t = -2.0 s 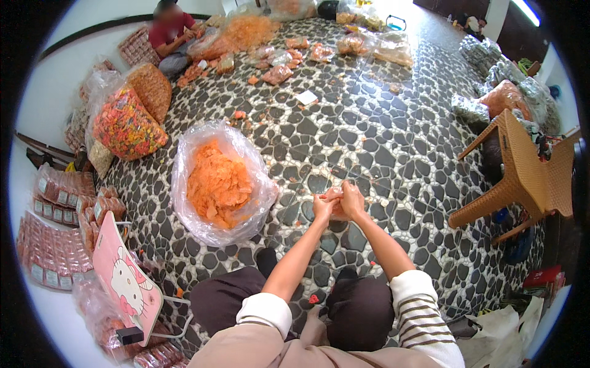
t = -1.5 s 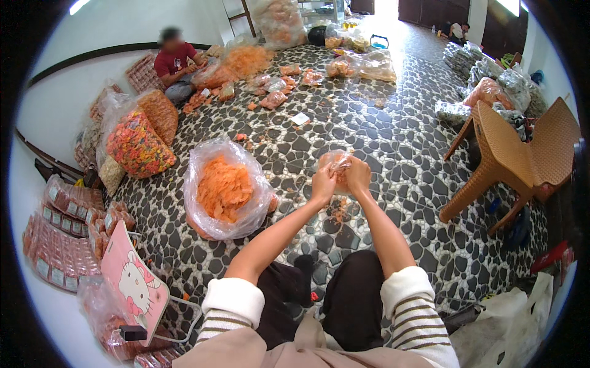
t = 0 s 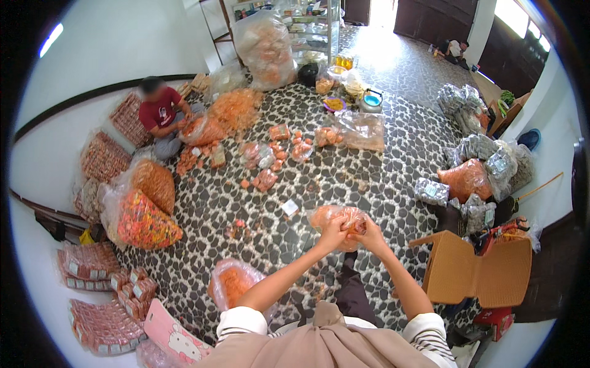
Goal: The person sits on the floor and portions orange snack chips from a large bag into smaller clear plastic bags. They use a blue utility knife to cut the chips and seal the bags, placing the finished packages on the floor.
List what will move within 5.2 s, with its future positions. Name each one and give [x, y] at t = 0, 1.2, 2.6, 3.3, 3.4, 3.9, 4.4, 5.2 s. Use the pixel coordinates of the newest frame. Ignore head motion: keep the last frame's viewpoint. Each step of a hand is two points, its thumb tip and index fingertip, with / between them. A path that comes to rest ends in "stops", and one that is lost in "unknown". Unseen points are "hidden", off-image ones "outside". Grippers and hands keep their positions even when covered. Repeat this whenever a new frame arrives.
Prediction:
clear bag of orange-stained wrappers: [341, 226] [323, 47] [254, 4] [259, 26] [254, 25] hidden hidden hidden
left hand: [343, 230]/[347, 222] [316, 49]/[312, 50] [248, 12]/[241, 9] [253, 30]/[251, 29] [248, 27]/[246, 26] [256, 70]/[254, 74] [326, 88]/[326, 91] [357, 158]/[356, 162]
right hand: [348, 236]/[357, 218] [334, 43]/[333, 39] outside [263, 22]/[259, 22] [257, 22]/[255, 23] [247, 61]/[246, 63] [257, 99]/[257, 100] [286, 157]/[286, 159]

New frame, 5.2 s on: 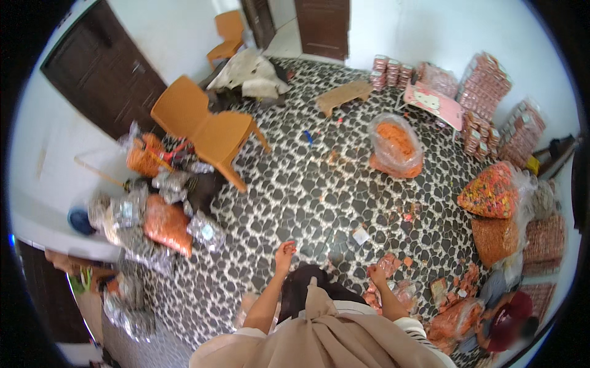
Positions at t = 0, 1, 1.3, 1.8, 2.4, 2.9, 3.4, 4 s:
bundle of orange snack packets: [387, 265] [387, 265] [387, 265] [389, 265] [366, 258] stops
left hand: [290, 246]/[292, 243] [366, 251]/[366, 252] [364, 258]/[366, 259] [397, 261]/[398, 256] [371, 255]/[382, 251] [362, 285]/[371, 288] [366, 283]/[370, 284] [359, 278]/[370, 280]
right hand: [370, 271]/[368, 270] [329, 298]/[329, 298] [351, 282]/[348, 282] [388, 269]/[385, 280] [362, 273]/[369, 280] [359, 290]/[368, 293] [372, 299]/[382, 312] [366, 298]/[371, 302]

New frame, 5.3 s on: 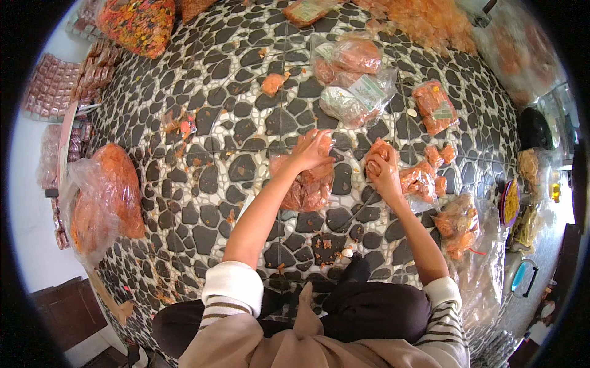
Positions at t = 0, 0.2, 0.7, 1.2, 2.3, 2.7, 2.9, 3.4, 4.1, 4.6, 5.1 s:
bundle of orange snack packets: [304, 182] [304, 182] [304, 182] [304, 182] [163, 257] [161, 258] [161, 252] stops
pair of small orange snack packets: [378, 158] [374, 159] [379, 156] [375, 151] [145, 244] hidden hidden hidden hidden hidden hidden
left hand: [334, 159]/[326, 135] [332, 164]/[332, 139] [347, 171]/[353, 146] [317, 165]/[300, 148] [149, 250]/[141, 255] [159, 240]/[145, 238] [197, 222]/[184, 210] [228, 219]/[222, 206] [189, 258]/[182, 251] [268, 190]/[272, 184] [278, 112]/[266, 96]
right hand: [372, 170]/[370, 158] [371, 171]/[369, 157] [376, 172]/[378, 148] [366, 161]/[374, 140] [157, 250]/[145, 232] [188, 235]/[174, 226] [256, 210]/[249, 198] [263, 219]/[260, 206] [185, 240]/[173, 231] [353, 198]/[352, 189] [281, 104]/[280, 87]

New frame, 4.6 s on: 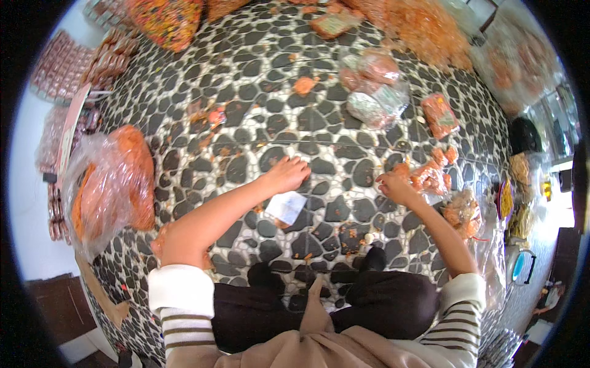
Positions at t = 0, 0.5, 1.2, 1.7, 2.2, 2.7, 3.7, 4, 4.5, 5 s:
clear bag of small snack packets: [430, 179] [430, 179] [430, 179] [430, 179] [430, 179] [419, 185] [392, 202] [392, 202] [390, 209] [394, 187]
small orange snack packet: [304, 86] [303, 85] [304, 89] [371, 155] [406, 163] [416, 166] [406, 166] [404, 159] hidden hidden
pair of small orange snack packets: [444, 155] [444, 155] [444, 155] [444, 155] [444, 155] [444, 155] [443, 154] [430, 164] [407, 214] hidden
left hand: [298, 182]/[302, 176] [304, 113]/[293, 97] [301, 98]/[291, 89] [368, 160]/[362, 159] [402, 172]/[397, 159] [413, 172]/[406, 169] [396, 176]/[397, 166] [395, 166]/[393, 157] [401, 204]/[395, 189] [395, 169]/[392, 172]
right hand: [376, 190]/[374, 182] [308, 106]/[308, 90] [310, 96]/[308, 84] [401, 165]/[403, 154] [405, 177]/[411, 161] [433, 187]/[438, 170] [435, 158]/[438, 149] [423, 173]/[429, 159] [393, 225]/[407, 203] [403, 187]/[408, 177]

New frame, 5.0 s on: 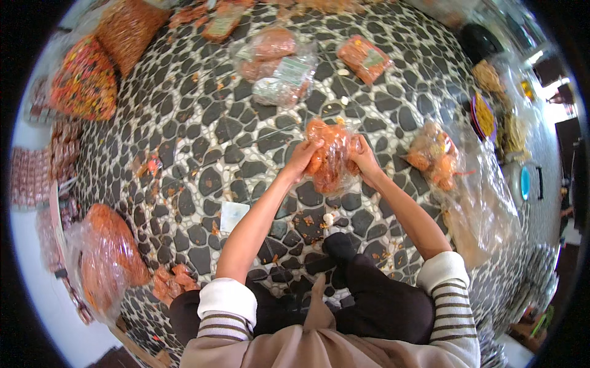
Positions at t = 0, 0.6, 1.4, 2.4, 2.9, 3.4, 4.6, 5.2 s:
clear bag of small snack packets: [330, 158] [193, 228] [192, 284] [187, 288] [183, 288] [189, 297] [176, 305] [176, 305]
left hand: [320, 140]/[324, 144] [164, 235]/[174, 222] [194, 292]/[192, 295] [195, 289]/[187, 291] [203, 290]/[189, 307] [210, 295]/[195, 306] outside [84, 329]/[84, 326]
right hand: [342, 153]/[346, 140] [190, 215]/[185, 202] [183, 282]/[176, 261] [195, 216]/[198, 216] [203, 253]/[185, 229] [206, 293]/[185, 281] [122, 335]/[126, 331] [101, 306]/[105, 306]

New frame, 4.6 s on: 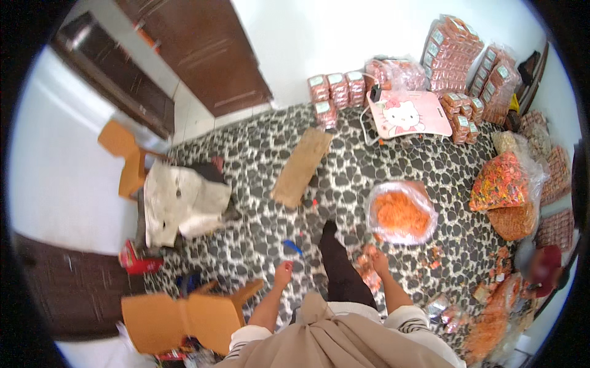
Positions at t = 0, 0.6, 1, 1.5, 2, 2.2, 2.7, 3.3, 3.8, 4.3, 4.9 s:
large clear bag of orange chips: [402, 213] [402, 213] [402, 213] [399, 211] [415, 200] [413, 198] [410, 203] [397, 198] [411, 198] [403, 203] [396, 200]
left hand: [293, 265]/[292, 263] [354, 156]/[356, 156] [379, 174]/[382, 173] [402, 178]/[404, 177] [421, 167]/[421, 168] [415, 167]/[415, 168] [404, 171]/[400, 174] [365, 177]/[379, 183] [386, 177]/[386, 178] [366, 198]/[381, 199] [363, 198]/[366, 210]
right hand: [374, 252]/[373, 251] [386, 222]/[385, 225] [369, 238]/[363, 246] [372, 234]/[373, 232] [408, 221]/[408, 219] [392, 220]/[391, 219] [404, 238]/[404, 236] [356, 204]/[370, 203] [375, 218]/[380, 216] [378, 217]/[387, 230] [380, 225]/[385, 241]

